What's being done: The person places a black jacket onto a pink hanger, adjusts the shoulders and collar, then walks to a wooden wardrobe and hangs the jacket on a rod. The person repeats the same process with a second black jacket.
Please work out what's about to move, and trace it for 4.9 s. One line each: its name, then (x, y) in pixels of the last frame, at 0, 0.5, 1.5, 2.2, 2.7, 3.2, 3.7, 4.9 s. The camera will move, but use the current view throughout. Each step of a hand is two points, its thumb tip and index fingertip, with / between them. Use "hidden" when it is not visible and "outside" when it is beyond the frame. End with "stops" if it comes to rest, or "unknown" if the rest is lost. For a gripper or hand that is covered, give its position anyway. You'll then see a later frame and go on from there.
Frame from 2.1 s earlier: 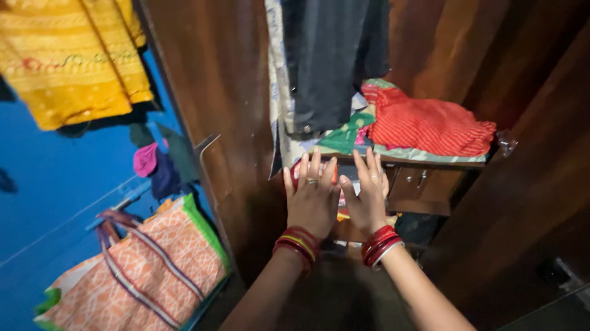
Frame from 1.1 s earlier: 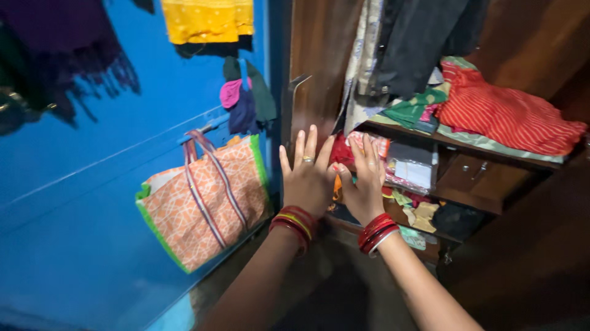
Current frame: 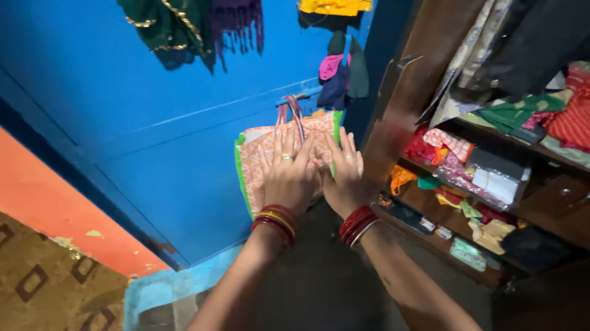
left hand: (312, 164)/(310, 136) (221, 159)/(217, 133) (135, 152)/(123, 126) (52, 162)/(40, 138) (27, 169)/(15, 143) (0, 178)/outside outside outside
right hand: (316, 162)/(329, 135) (223, 158)/(234, 132) (147, 154)/(142, 124) (81, 169)/(67, 138) (55, 175)/(47, 145) (27, 182)/(15, 152) (1, 181)/outside outside

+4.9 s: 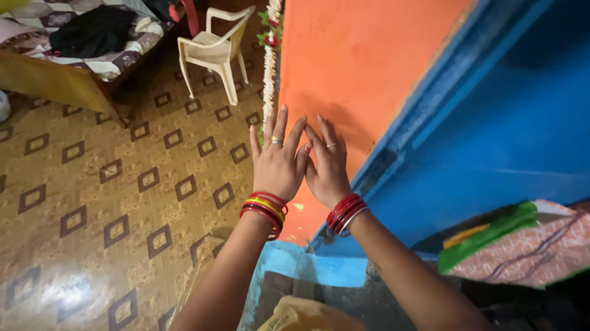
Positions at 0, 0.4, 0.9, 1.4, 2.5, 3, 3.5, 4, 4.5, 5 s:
left hand: (306, 147)/(302, 118) (301, 127)/(295, 100) (296, 119)/(290, 92) (279, 115)/(271, 86) (272, 117)/(268, 88) (273, 119)/(269, 89) (292, 123)/(288, 93) (289, 121)/(279, 89) (244, 138)/(227, 108) (185, 175)/(157, 150)
right hand: (306, 155)/(308, 125) (298, 136)/(300, 108) (295, 126)/(294, 98) (281, 126)/(278, 96) (270, 125)/(273, 96) (270, 130)/(276, 99) (286, 132)/(293, 101) (286, 129)/(284, 98) (248, 144)/(236, 110) (193, 181)/(170, 148)

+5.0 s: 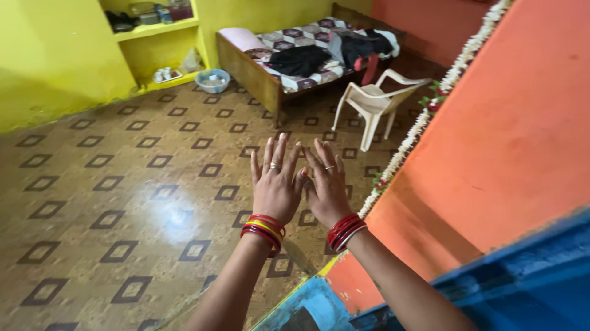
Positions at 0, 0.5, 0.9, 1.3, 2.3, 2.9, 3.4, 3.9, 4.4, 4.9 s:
left hand: (303, 171)/(298, 144) (249, 150)/(241, 125) (202, 138)/(191, 115) (181, 132)/(165, 111) (167, 132)/(144, 117) (116, 135)/(96, 123) (102, 131)/(82, 120) (125, 103)/(111, 94) (141, 79)/(131, 70) (147, 56)/(138, 47)
right hand: (305, 179)/(306, 148) (251, 156)/(250, 128) (212, 146)/(203, 117) (187, 135)/(178, 108) (171, 135)/(155, 113) (128, 134)/(113, 115) (107, 131)/(96, 113) (131, 107)/(121, 91) (146, 79)/(139, 66) (154, 60)/(149, 47)

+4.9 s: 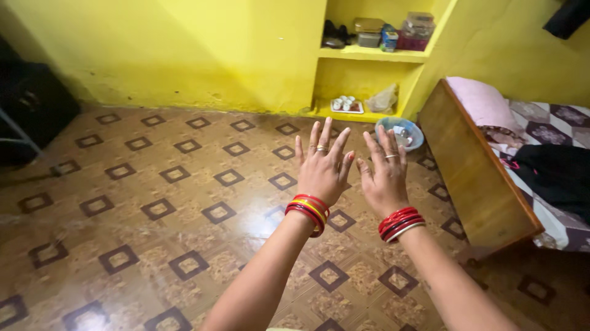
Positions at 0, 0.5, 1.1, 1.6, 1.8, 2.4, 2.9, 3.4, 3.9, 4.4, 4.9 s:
left hand: (351, 155)/(346, 129) (430, 130)/(424, 108) (511, 122)/(504, 101) (529, 98)/(524, 82) (540, 96)/(536, 80) outside outside outside outside outside outside
right hand: (360, 162)/(367, 133) (435, 138)/(442, 114) (513, 130)/(523, 105) (531, 106)/(541, 84) (540, 105)/(548, 86) outside outside outside outside outside outside

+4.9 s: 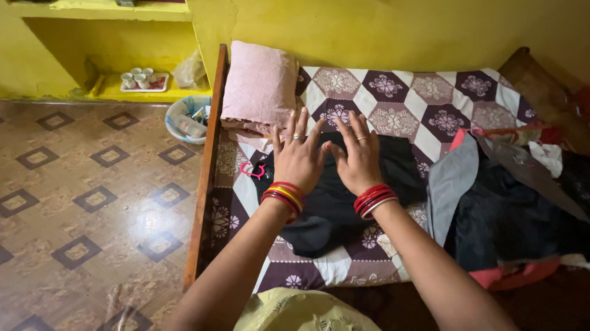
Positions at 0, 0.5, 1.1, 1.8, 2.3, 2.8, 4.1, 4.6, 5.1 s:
black jacket: (334, 198) (334, 198) (334, 198) (334, 198) (334, 198) (334, 198) (334, 198) (343, 187) (347, 170)
pink plastic hanger: (256, 171) (256, 171) (256, 171) (256, 171) (256, 171) (256, 171) (256, 171) (255, 185) (267, 182)
left hand: (327, 144)/(321, 118) (341, 166)/(336, 141) (397, 150)/(390, 128) (398, 147)/(387, 131) (391, 142)/(381, 127) (377, 143)/(370, 132) (267, 186)/(260, 185) (268, 201)/(249, 205) (277, 195)/(266, 199)
right hand: (331, 145)/(337, 119) (340, 167)/(350, 142) (394, 152)/(399, 130) (396, 148)/(394, 129) (390, 141)/(389, 124) (380, 144)/(378, 127) (290, 169)/(286, 156) (286, 171)/(283, 159) (296, 168)/(293, 156)

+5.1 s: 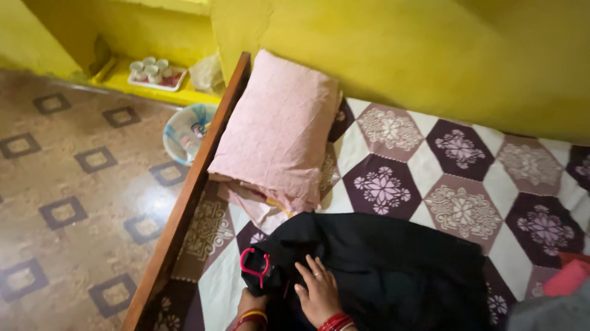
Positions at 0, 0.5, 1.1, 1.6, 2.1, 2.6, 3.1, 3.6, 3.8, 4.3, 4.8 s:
black jacket: (378, 271) (406, 278) outside outside outside outside outside outside outside outside outside
pink plastic hanger: (258, 268) (342, 258) (486, 281) outside outside outside outside outside outside outside hidden
left hand: (267, 293)/(252, 289) (323, 296)/(310, 271) (432, 326)/(424, 289) outside outside outside outside outside outside unknown
right hand: (298, 287)/(298, 263) (349, 280)/(358, 253) (497, 297)/(529, 256) outside outside unknown

